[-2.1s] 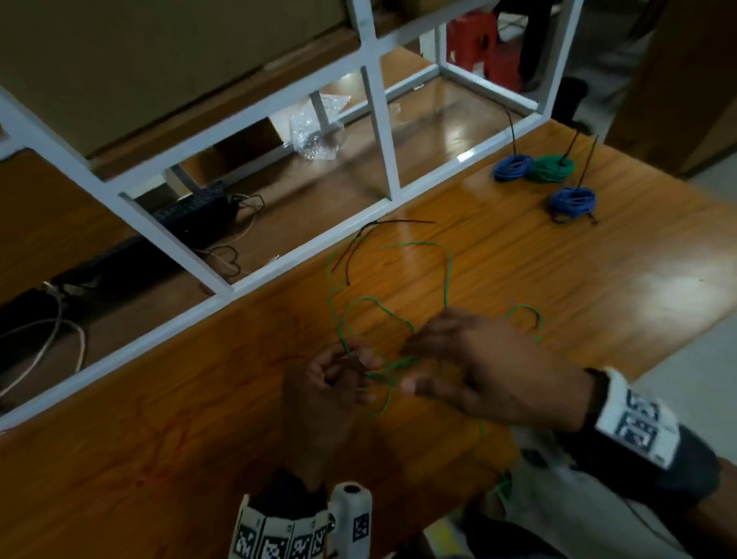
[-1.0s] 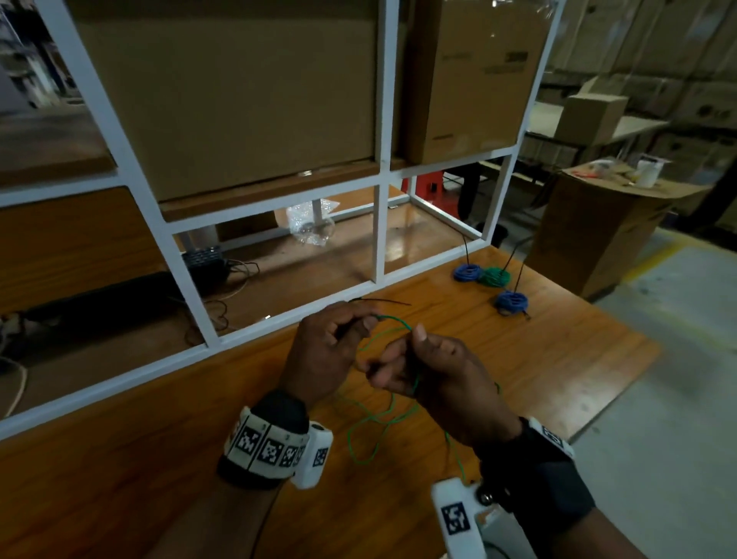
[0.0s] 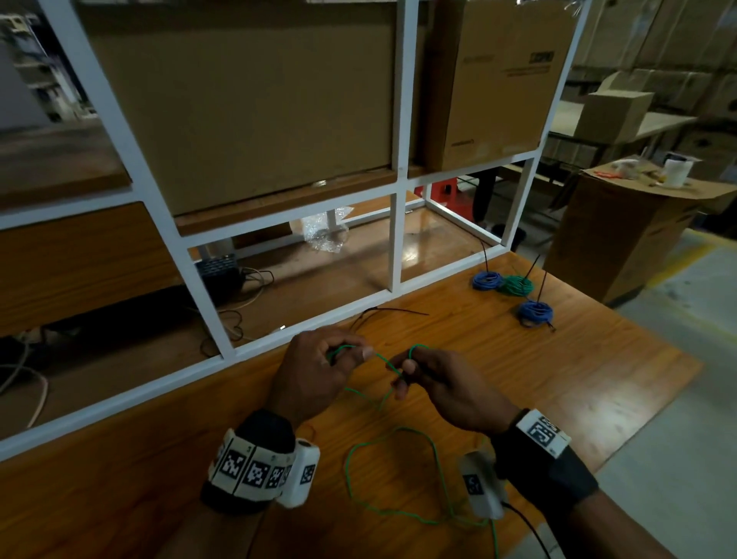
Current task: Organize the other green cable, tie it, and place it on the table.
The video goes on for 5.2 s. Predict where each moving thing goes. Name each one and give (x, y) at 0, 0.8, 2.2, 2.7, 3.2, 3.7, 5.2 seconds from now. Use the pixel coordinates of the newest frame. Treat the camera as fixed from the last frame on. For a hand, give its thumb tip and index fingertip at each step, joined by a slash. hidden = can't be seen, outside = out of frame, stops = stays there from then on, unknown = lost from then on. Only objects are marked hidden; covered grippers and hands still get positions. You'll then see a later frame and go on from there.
green cable: (394, 369) (411, 384) (406, 365) (448, 287) (415, 337) (405, 365) (380, 361)
left hand: (368, 347)/(369, 346) (396, 293)/(397, 295) (400, 313)/(405, 306) (397, 352)/(408, 364) (380, 325)/(380, 328) (391, 286)/(396, 287) (396, 265)/(398, 272)
right hand: (405, 360)/(391, 375) (400, 369)/(378, 382) (399, 359)/(374, 372) (469, 249)/(441, 245) (421, 341)/(405, 349) (400, 355)/(383, 377) (377, 355)/(352, 362)

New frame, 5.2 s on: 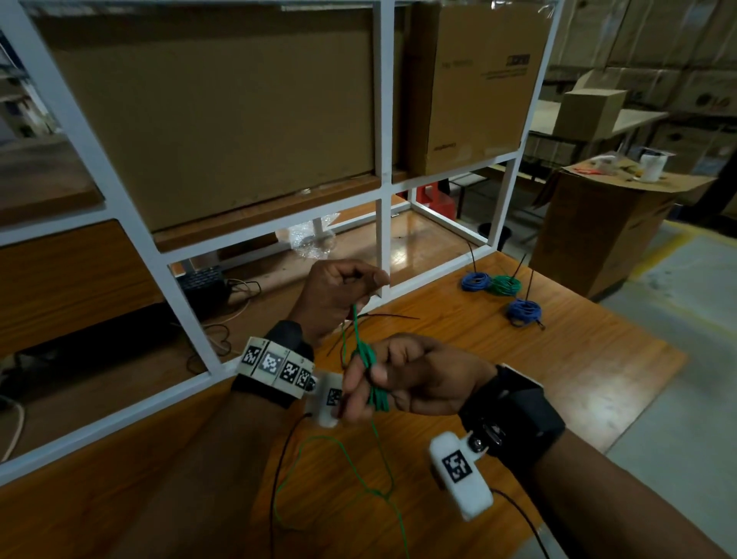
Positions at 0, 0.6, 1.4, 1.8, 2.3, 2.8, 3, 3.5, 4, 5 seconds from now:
green cable: (371, 375) (478, 266) (393, 368) (441, 283) (422, 315) (395, 366) (408, 333) (494, 316) (566, 337) (534, 315)
left hand: (384, 275)/(386, 282) (390, 369)/(390, 377) (372, 275)/(378, 280) (403, 360)/(416, 366) (373, 370)/(373, 363) (375, 295)/(374, 303) (385, 295)/(388, 301) (453, 291)/(455, 297) (520, 326)/(509, 318) (538, 326)/(526, 322)
right hand: (368, 371)/(342, 379) (460, 265)/(443, 260) (389, 365)/(371, 380) (461, 255)/(436, 239) (410, 327)/(406, 338) (388, 348)/(372, 376) (404, 338)/(403, 359) (494, 314)/(495, 339) (570, 305)/(571, 318) (525, 317)/(541, 339)

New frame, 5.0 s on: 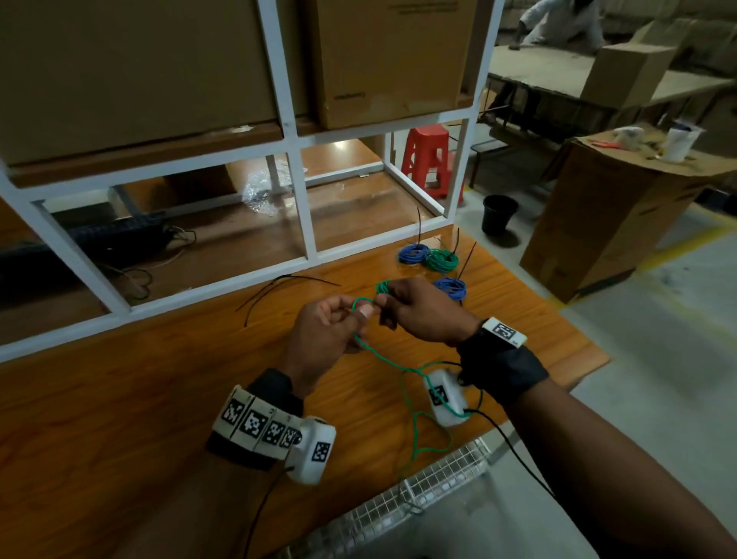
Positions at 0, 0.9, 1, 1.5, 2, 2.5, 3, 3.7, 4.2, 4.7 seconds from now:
green cable: (380, 293) (419, 294) (422, 293) (423, 284) (422, 285) (418, 335) (370, 369) (376, 345) (396, 340) (368, 283)
left hand: (370, 304)/(370, 299) (426, 410)/(435, 413) (403, 400)/(409, 398) (429, 419)/(414, 400) (430, 328)/(426, 311) (361, 307)/(364, 321) (351, 296)/(349, 297) (334, 339)/(329, 344) (348, 333)/(353, 337) (362, 341)/(378, 334)
right hand: (377, 294)/(387, 319) (417, 263)/(413, 275) (419, 267)/(416, 274) (417, 252)/(410, 266) (414, 252)/(404, 268) (414, 328)/(422, 359) (368, 362)/(355, 384) (372, 347)/(381, 372) (392, 324)/(388, 349) (354, 296)/(354, 305)

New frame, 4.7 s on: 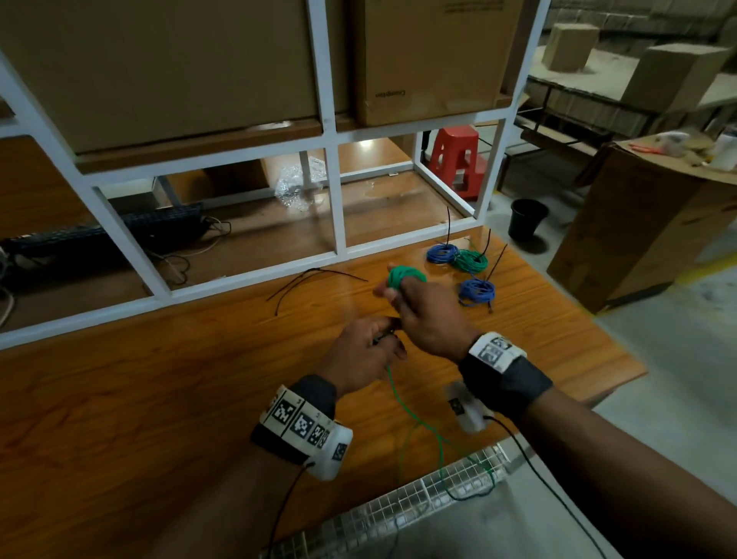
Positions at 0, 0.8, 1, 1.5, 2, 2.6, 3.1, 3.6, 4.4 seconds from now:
green cable: (403, 278) (399, 357) (403, 301) (402, 325) (408, 339) (397, 304) (409, 344) (411, 333) (389, 358)
left hand: (395, 334)/(410, 328) (374, 303)/(373, 308) (379, 295)/(393, 326) (385, 348)/(393, 353) (385, 347)/(390, 344) (389, 349)/(396, 351) (339, 321)/(339, 315) (335, 329)/(337, 322) (376, 286)/(373, 286)
right hand: (389, 289)/(387, 298) (403, 359)/(387, 370) (407, 267)/(383, 266) (390, 335)/(407, 350) (410, 330)/(398, 339) (383, 314)/(390, 331) (415, 364)/(419, 370) (410, 346)/(423, 363) (382, 363)/(362, 365)

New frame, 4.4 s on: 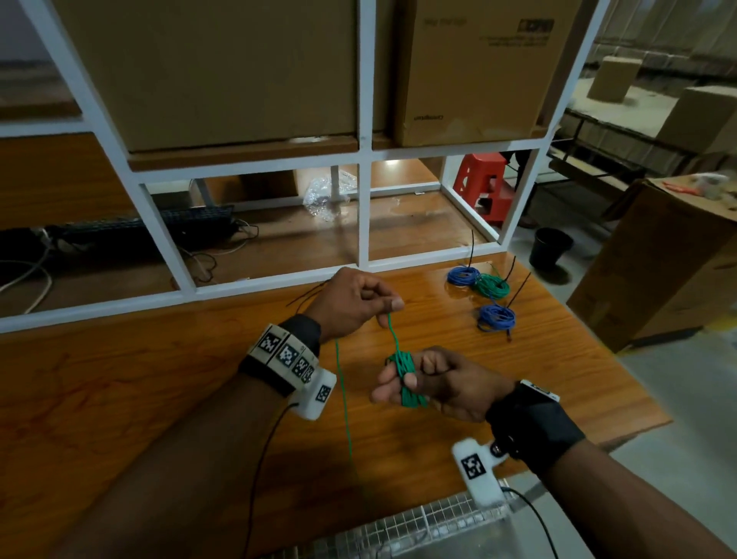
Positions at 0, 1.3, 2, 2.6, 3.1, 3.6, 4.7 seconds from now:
green cable: (407, 377) (406, 363) (422, 361) (413, 328) (419, 388) (408, 363) (426, 352)
left hand: (400, 303)/(396, 303) (391, 320)/(390, 315) (373, 378)/(369, 382) (400, 341)/(405, 350) (384, 363)/(374, 378) (397, 352)/(405, 348) (409, 383)/(412, 391)
right hand: (399, 381)/(380, 381) (401, 368)/(388, 375) (407, 391)/(427, 385) (424, 304)/(403, 306) (404, 390)/(420, 423) (412, 338)/(393, 351) (433, 330)/(409, 340)

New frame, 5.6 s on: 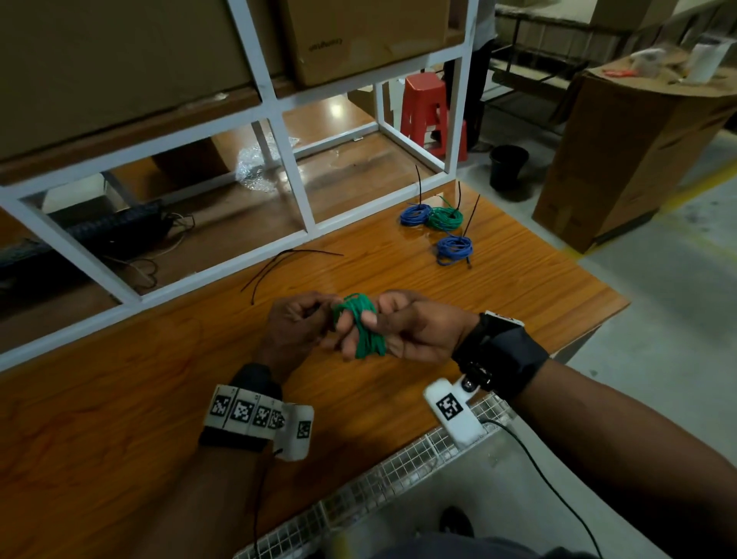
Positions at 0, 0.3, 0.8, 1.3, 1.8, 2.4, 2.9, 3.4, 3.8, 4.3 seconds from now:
green cable: (363, 325) (381, 258) (383, 333) (369, 311) (372, 308) (389, 360) (390, 353) (373, 353) (365, 351) (360, 336)
left hand: (338, 300)/(343, 303) (368, 324)/(379, 333) (335, 330)/(338, 335) (361, 314)/(369, 319) (378, 343)/(375, 338) (375, 346)/(378, 342) (373, 341)/(369, 330) (347, 337)/(347, 319) (347, 332)/(348, 321) (355, 316)/(357, 309)
right hand: (358, 320)/(337, 332) (379, 241)/(360, 243) (365, 344)/(394, 371) (367, 278)/(343, 303) (352, 306)/(386, 348) (359, 323)/(363, 373) (365, 317)/(368, 363) (339, 331)/(351, 340) (360, 332)/(348, 343) (367, 310)/(374, 327)

